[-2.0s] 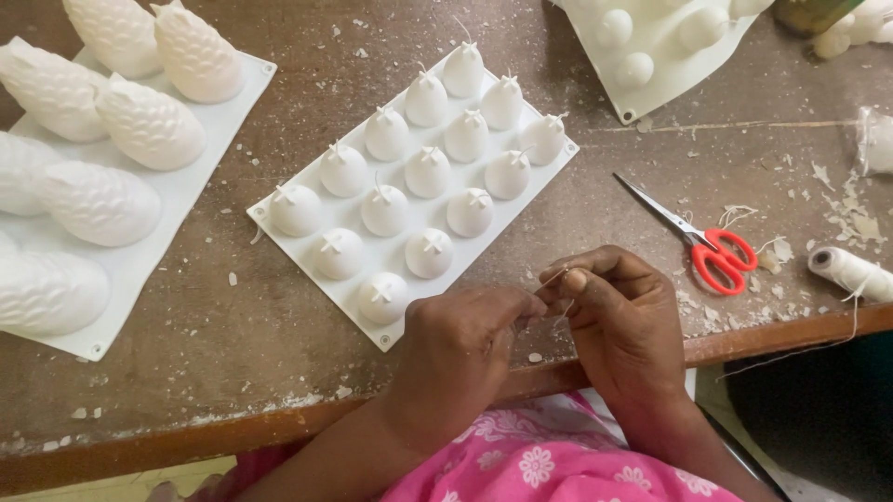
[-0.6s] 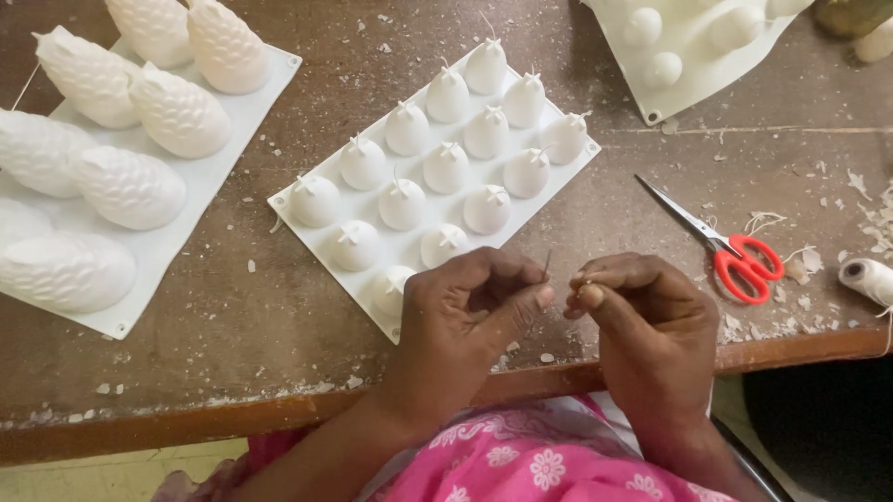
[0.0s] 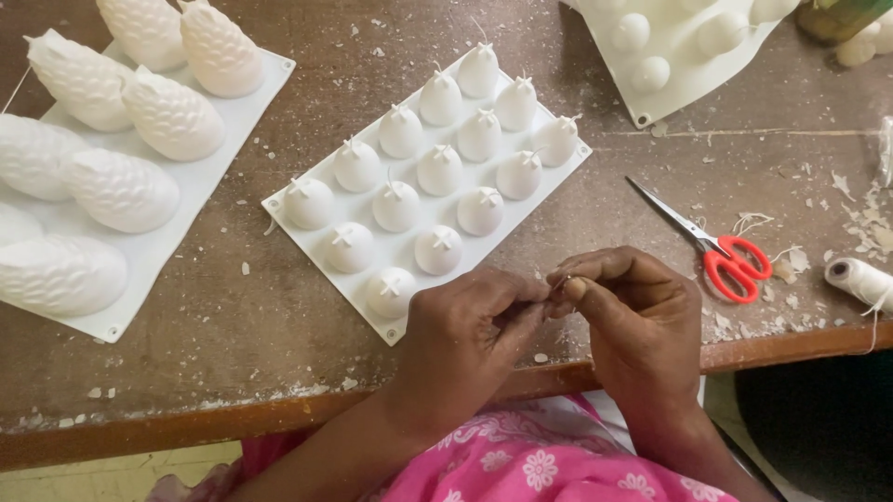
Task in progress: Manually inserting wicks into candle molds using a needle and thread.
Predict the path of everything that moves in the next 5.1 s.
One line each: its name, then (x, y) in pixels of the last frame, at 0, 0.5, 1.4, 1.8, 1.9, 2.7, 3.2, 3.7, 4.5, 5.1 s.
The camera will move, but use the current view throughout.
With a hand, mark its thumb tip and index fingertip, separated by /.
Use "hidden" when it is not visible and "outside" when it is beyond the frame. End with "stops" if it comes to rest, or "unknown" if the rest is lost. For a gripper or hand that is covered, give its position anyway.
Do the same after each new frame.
right hand: (575, 286)/(576, 275) (574, 285)/(573, 272) (583, 288)/(575, 276) (584, 287)/(578, 279) (583, 288)/(577, 279) (585, 289)/(578, 280) (583, 291)/(582, 280) (582, 292)/(576, 280) (560, 302)/(553, 294) (556, 308)/(550, 307)

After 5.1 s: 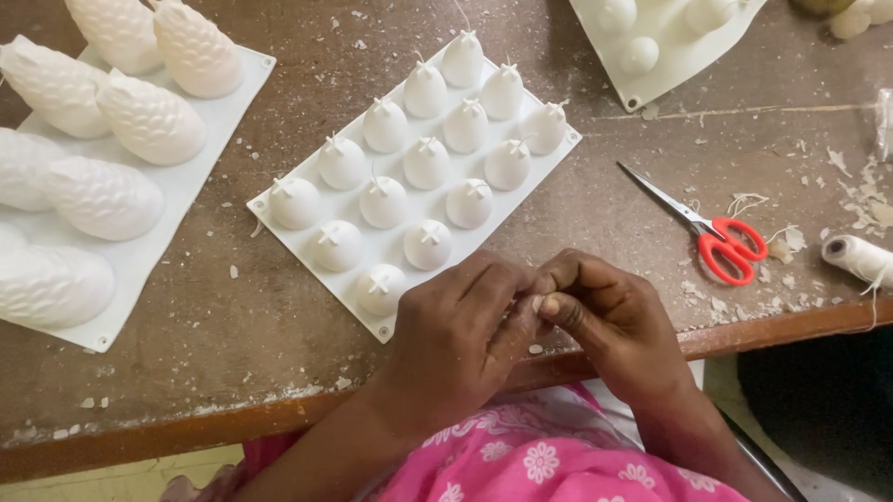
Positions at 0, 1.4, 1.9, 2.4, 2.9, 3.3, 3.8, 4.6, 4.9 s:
long metal needle: hidden hidden (529, 308) (528, 311) (543, 246) (460, 219) (437, 203) (429, 210) (428, 210)
short piece of white wick: hidden (541, 299) (536, 291) (534, 291) (622, 209) (506, 193) (487, 194) (475, 209) (475, 208)
left hand: (537, 309)/(530, 286) (533, 295)/(523, 281) (513, 285)/(506, 280) (517, 277)/(507, 278) (224, 251)/(224, 246) (397, 251)/(382, 239) (409, 242)/(387, 239) (415, 244)/(393, 237) (416, 249)/(392, 238)
right hand: (545, 302)/(540, 301) (537, 316)/(534, 300) (538, 311)/(532, 305) (539, 309)/(535, 300) (585, 220)/(587, 217) (482, 188)/(491, 186) (459, 179)/(461, 170) (448, 199)/(455, 182) (448, 198)/(455, 181)

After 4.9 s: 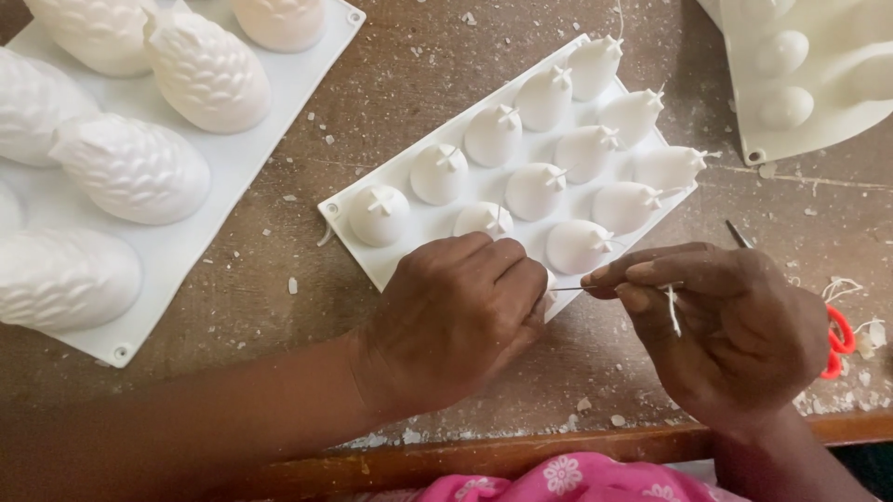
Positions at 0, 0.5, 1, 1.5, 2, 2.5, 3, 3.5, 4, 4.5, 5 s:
white silicone mold with small egg-shaped cavities: (519, 205) (520, 204) (525, 204) (530, 214) (550, 202) (545, 207) (546, 214) (545, 212) (544, 207) (558, 210) (558, 210)
long metal needle: (593, 287) (564, 286) (584, 275) (565, 290) (561, 217) hidden hidden hidden (594, 340) (690, 333) (781, 326)
short piece of white wick: (673, 308) (623, 298) (597, 267) (568, 233) (537, 197) hidden hidden hidden hidden hidden (583, 289)
left hand: (543, 315)/(521, 301) (536, 306)/(521, 288) (538, 305)/(524, 294) (544, 309)/(528, 292) (568, 257)/(542, 247) (563, 258)/(534, 248) (563, 263)/(535, 254) (561, 264)/(532, 254) (559, 264)/(530, 252) (573, 263)/(549, 250) (605, 407)/outside
right hand: (628, 280)/(645, 262) (596, 287)/(615, 276) (609, 260)/(623, 252) (592, 295)/(594, 270) (587, 312)/(558, 273) (579, 328)/(568, 317) (589, 355)/(583, 345) (597, 364)/(589, 355) (620, 382)/(612, 366) (687, 381)/(684, 365) (779, 370)/(784, 361)

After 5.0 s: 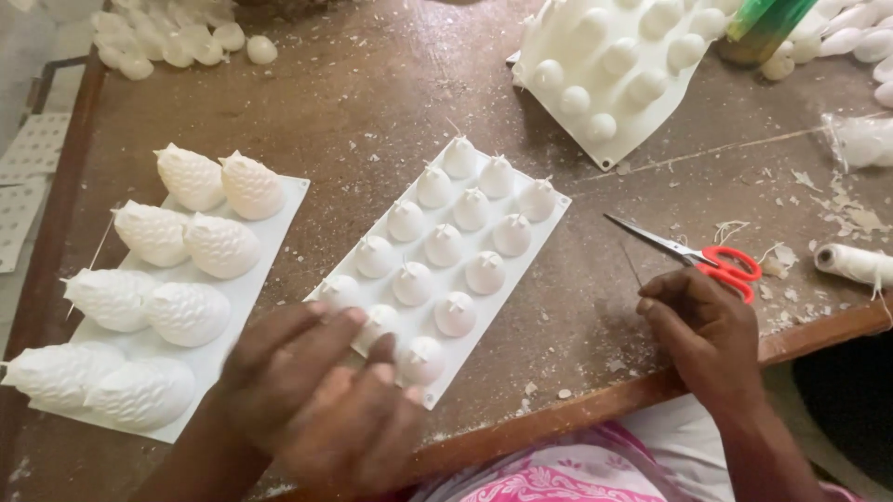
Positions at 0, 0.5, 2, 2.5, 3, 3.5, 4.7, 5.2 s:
spool of white thread: (854, 265) (854, 265) (854, 265) (854, 265) (854, 265) (854, 265) (854, 265) (871, 249)
long metal needle: (633, 272) (626, 282) (641, 262) (655, 261) (651, 265) hidden hidden (609, 305)
short piece of white wick: hidden hidden hidden hidden hidden hidden (860, 353) (700, 325)
left hand: (376, 338)/(401, 387) (307, 395)/(278, 388) (355, 366)/(342, 347) (397, 353)/(382, 341) (414, 358)/(398, 351) (531, 368)/(526, 348) (532, 357)/(516, 319) (676, 367)/(648, 329)
right hand: (650, 306)/(649, 298) (656, 308)/(652, 308) (644, 301)/(640, 298) (655, 301)/(650, 300) (656, 303)/(649, 304) (602, 360)/(603, 349) (850, 349)/(844, 347) (741, 299)/(716, 278)

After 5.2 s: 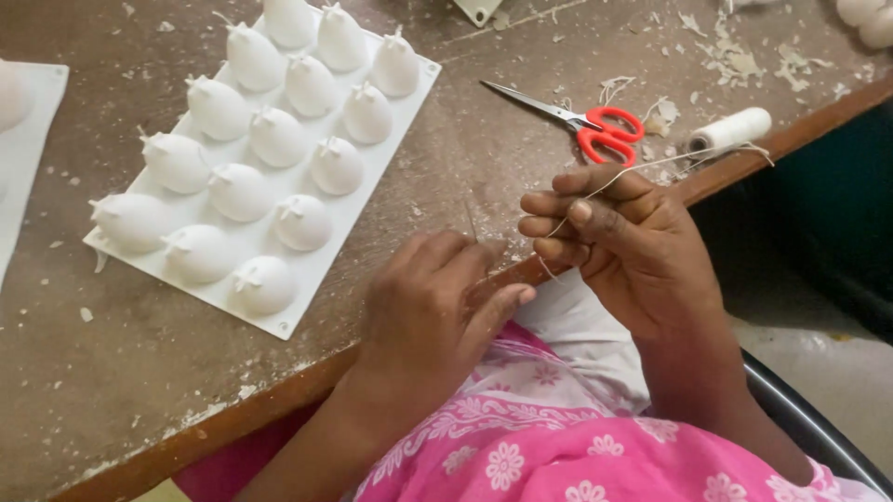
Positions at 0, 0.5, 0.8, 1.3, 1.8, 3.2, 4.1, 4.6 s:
red-handled scissors: (578, 123) (578, 123) (578, 123) (578, 123) (578, 123) (573, 362) (576, 178) (501, 154)
spool of white thread: (728, 134) (708, 147) stops
short piece of white wick: (550, 240) (526, 239) (517, 223) (480, 224) (482, 267) (482, 269) (460, 285) (471, 274)
left hand: (521, 292)/(496, 252) (485, 282)/(470, 280) (505, 271)/(488, 238) (449, 251)/(447, 250) (443, 267)/(438, 258) (442, 263)/(438, 259) (449, 280)/(444, 274) (448, 279)/(439, 276)
right hand: (590, 206)/(566, 184) (575, 174)/(564, 153) (549, 184)/(538, 164) (564, 167)/(550, 148) (656, 213)/(659, 191) (644, 384)/(551, 424) (593, 212)/(622, 191) (487, 278)/(479, 258)

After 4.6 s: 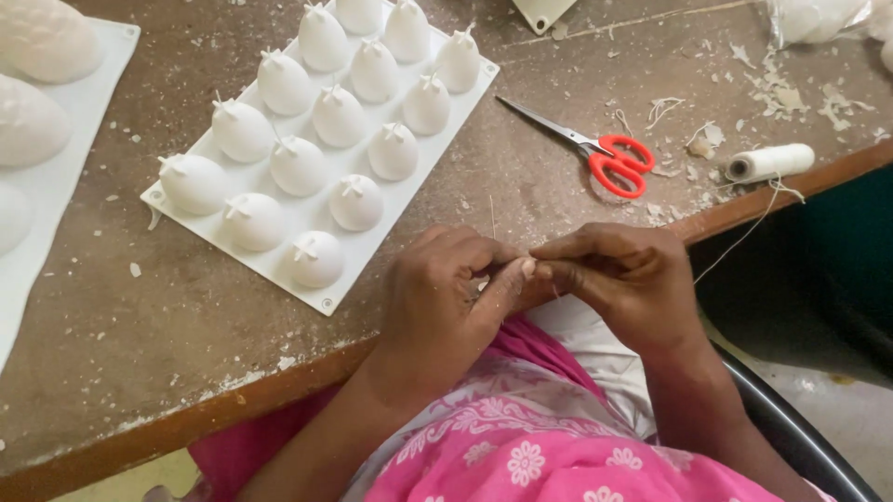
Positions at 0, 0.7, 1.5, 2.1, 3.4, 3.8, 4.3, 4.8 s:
long metal needle: (493, 219) (493, 219) (522, 234) (515, 239) (516, 242) (517, 243) (519, 246) (516, 266)
short piece of white wick: (539, 265) (539, 260) (561, 259) (538, 244) (534, 245) (532, 245) (519, 242) (509, 257)
left hand: (522, 266)/(512, 262) (527, 260)/(513, 257) (496, 285)/(519, 258) (493, 280)/(499, 269) (488, 282)/(501, 274) (483, 288)/(500, 275) (497, 251)/(496, 225) (518, 268)/(494, 242)
right hand: (549, 272)/(542, 252) (554, 269)/(553, 244) (565, 231)/(563, 217) (541, 228)/(540, 215) (537, 232)/(536, 218) (538, 232)/(535, 219) (532, 243)/(521, 238) (516, 265)/(508, 254)

